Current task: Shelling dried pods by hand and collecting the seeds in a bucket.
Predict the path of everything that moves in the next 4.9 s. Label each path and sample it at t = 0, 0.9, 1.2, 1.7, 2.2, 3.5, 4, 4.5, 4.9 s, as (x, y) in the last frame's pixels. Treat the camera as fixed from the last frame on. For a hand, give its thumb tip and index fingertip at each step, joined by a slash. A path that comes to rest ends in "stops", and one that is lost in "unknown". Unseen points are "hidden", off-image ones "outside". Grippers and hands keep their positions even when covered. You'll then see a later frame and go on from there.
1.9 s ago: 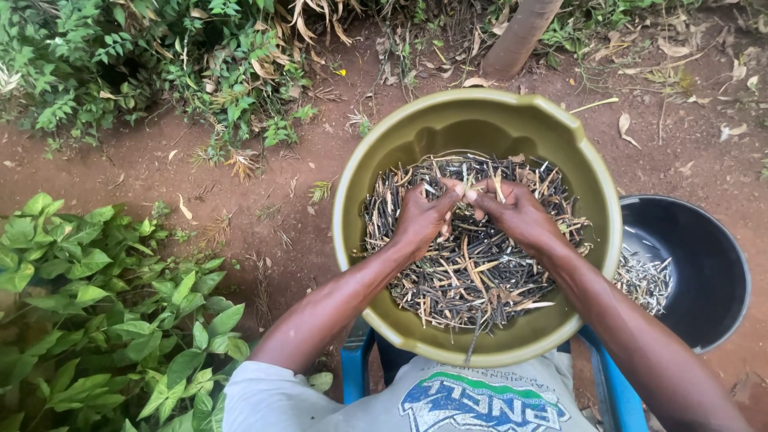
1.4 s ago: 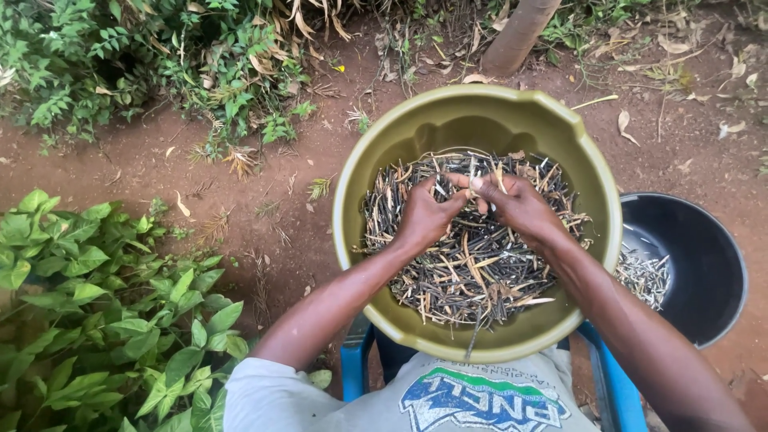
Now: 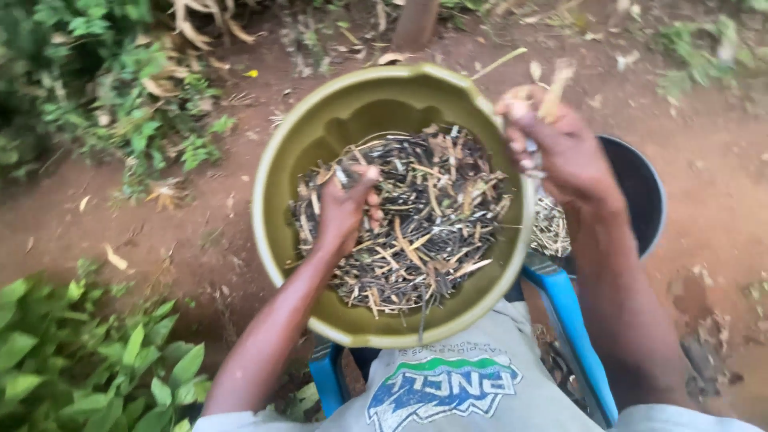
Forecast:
bunch of dark dried pods: (346, 175) (335, 171) (334, 165) (371, 161) (375, 151) (381, 134) (378, 141) (374, 159) (381, 155)
left hand: (372, 172)/(371, 173) (354, 163)/(349, 167) (361, 155)/(350, 145) (406, 181)/(354, 149) (207, 201)/(211, 206) (394, 335)/(390, 316) (411, 345)/(397, 325) (400, 337)/(410, 323) (401, 331)/(408, 322)
right hand: (510, 107)/(501, 104) (402, 192)/(403, 154) (356, 214)/(351, 171) (381, 177)/(381, 162) (375, 174)/(387, 163) (372, 153)/(384, 126) (362, 163)/(382, 165) (369, 176)/(375, 177) (378, 178)/(374, 168)

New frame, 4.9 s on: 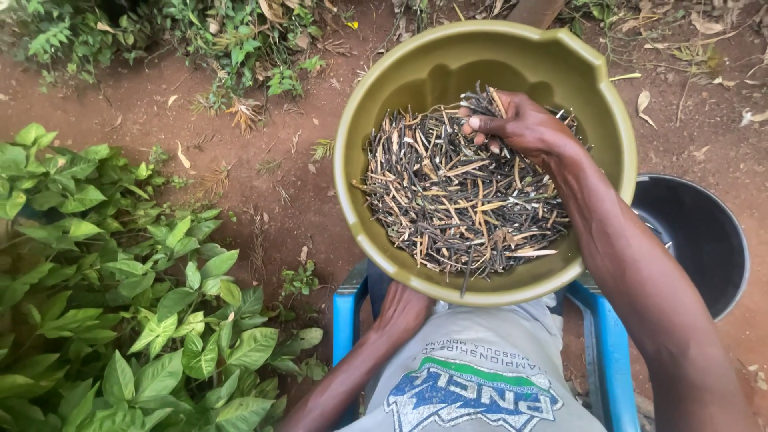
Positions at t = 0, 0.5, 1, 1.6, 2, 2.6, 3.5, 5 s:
left hand: (435, 291)/(443, 287) (424, 297)/(428, 297) (419, 301)/(419, 304) (419, 300)/(423, 312) (415, 309)/(416, 320) (415, 299)/(419, 297) (434, 303)/(448, 297) (435, 349)/(441, 340)
right hand: (472, 125)/(470, 116) (478, 116)/(477, 109) (480, 116)/(476, 106) (476, 117)/(470, 112) (478, 119)/(474, 107) (477, 118)/(485, 89) (478, 118)/(486, 89) (473, 124)/(468, 119)

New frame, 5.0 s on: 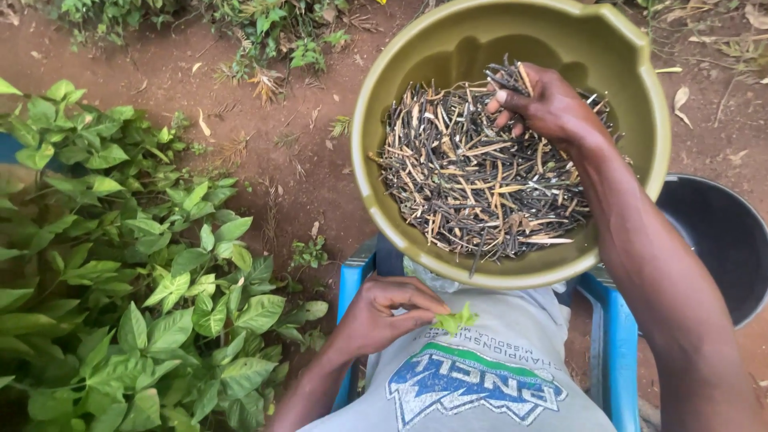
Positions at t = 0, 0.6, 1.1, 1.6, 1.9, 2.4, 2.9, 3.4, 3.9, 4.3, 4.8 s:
bunch of dark dried pods: (510, 80) (514, 78) (516, 87) (528, 71) (525, 66) (540, 59) (526, 61) (522, 52) (501, 74) (488, 69) (483, 89)
left hand: (439, 317)/(446, 309) outside/(521, 414) (484, 76)/(484, 47) (505, 69)/(506, 58) (489, 52)/(488, 55) (470, 52)/(483, 48) (494, 50)/(494, 49) (490, 55)/(495, 51) (538, 90)/(522, 69) (509, 67)/(509, 95) (467, 55)/(480, 76)
right hand: (500, 96)/(494, 91) (502, 94)/(497, 85) (503, 98)/(494, 91) (510, 83)/(507, 83) (512, 71)/(505, 77) (523, 68)/(520, 68) (511, 68)/(505, 75) (503, 69)/(505, 76) (504, 106)/(499, 84) (504, 106)/(494, 67) (485, 116)/(506, 68)

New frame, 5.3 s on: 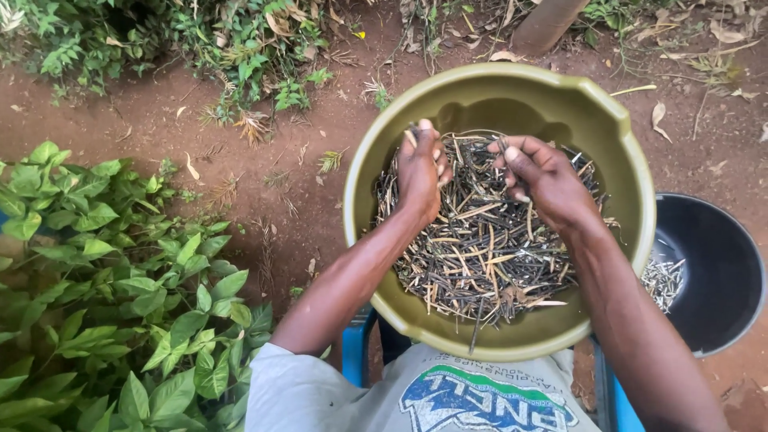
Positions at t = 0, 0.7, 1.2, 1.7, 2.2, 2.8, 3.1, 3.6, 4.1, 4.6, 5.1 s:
bunch of dark dried pods: (416, 137) (459, 151) (447, 147) (471, 166) (451, 158) (448, 159) (446, 156) (452, 159) (454, 160) (455, 159) (462, 166)
left hand: (421, 126)/(432, 135) (479, 146)/(480, 152) (441, 129)/(455, 145) (504, 185)/(496, 174) (486, 157)/(478, 155) (480, 159)/(476, 160) (477, 159)/(473, 163) (483, 159)/(481, 158) (484, 170)/(482, 169) (487, 159)/(484, 157) (486, 171)/(488, 167)
right hand: (510, 151)/(497, 144) (493, 167)/(490, 148) (492, 178)/(490, 153) (514, 151)/(527, 111) (492, 167)/(492, 155) (485, 177)/(487, 168) (485, 174)/(486, 164) (492, 174)/(490, 164) (495, 175)/(492, 166) (496, 171)/(497, 166) (494, 166)/(500, 169)

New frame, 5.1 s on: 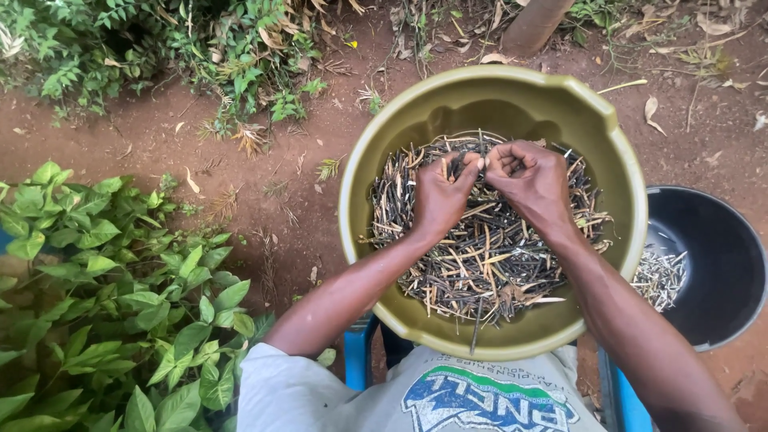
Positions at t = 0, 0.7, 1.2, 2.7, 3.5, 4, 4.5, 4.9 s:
bunch of dark dried pods: (454, 166) (455, 165) (460, 166) (463, 166) (438, 157) (458, 168) (471, 171) (478, 173)
left hand: (478, 170)/(479, 166) (478, 176)/(478, 175) (480, 181)/(479, 176) (484, 176)/(482, 169) (467, 155)/(463, 162) (484, 192)/(479, 190) (488, 178)/(486, 174) (490, 189)/(488, 181)
right hand: (485, 165)/(492, 167) (492, 174)/(494, 173) (493, 168)/(492, 167) (494, 164)/(487, 155) (483, 184)/(478, 165) (481, 159)/(477, 155) (495, 139)/(496, 135) (482, 167)/(483, 154)

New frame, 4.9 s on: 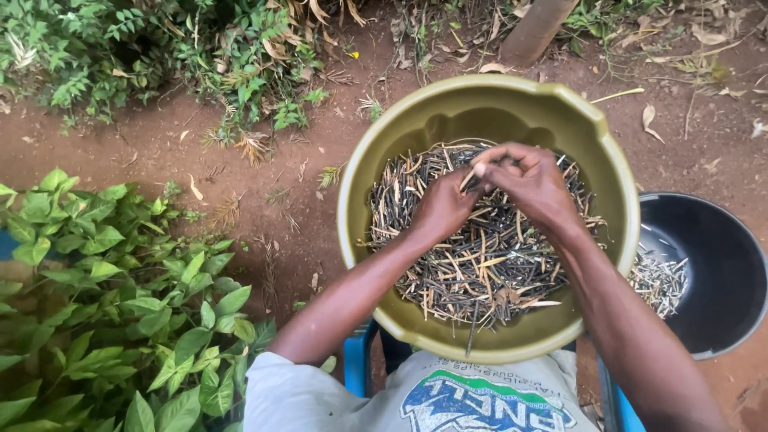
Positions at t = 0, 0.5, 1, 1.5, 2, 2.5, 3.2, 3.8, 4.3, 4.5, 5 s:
bunch of dark dried pods: (470, 181) (451, 172) (438, 164) (438, 169) (442, 169) (436, 166) (441, 167) (438, 171) (435, 168) (446, 170) (450, 169)
single tan dried pod: hidden hidden (464, 159) (464, 160) (465, 167) (467, 163) (466, 167) (462, 168) (462, 167) (472, 176) (505, 161)
left hand: (483, 197)/(481, 189) (469, 177)/(466, 168) (462, 174)/(453, 171) (464, 180)/(454, 176) (465, 178)/(457, 171) (458, 165)/(456, 171) (466, 175)/(459, 177) (465, 179)/(456, 181) (462, 180)/(454, 183) (470, 182)/(460, 180) (467, 177)/(470, 167)
right hand: (472, 175)/(473, 162) (481, 171)/(483, 157) (462, 191)/(464, 175) (469, 186)/(470, 174) (468, 188)/(469, 176) (477, 183)/(473, 175) (479, 183)/(470, 177) (469, 181)/(465, 175) (491, 164)/(476, 151) (470, 182)/(465, 165) (500, 155)/(486, 140)

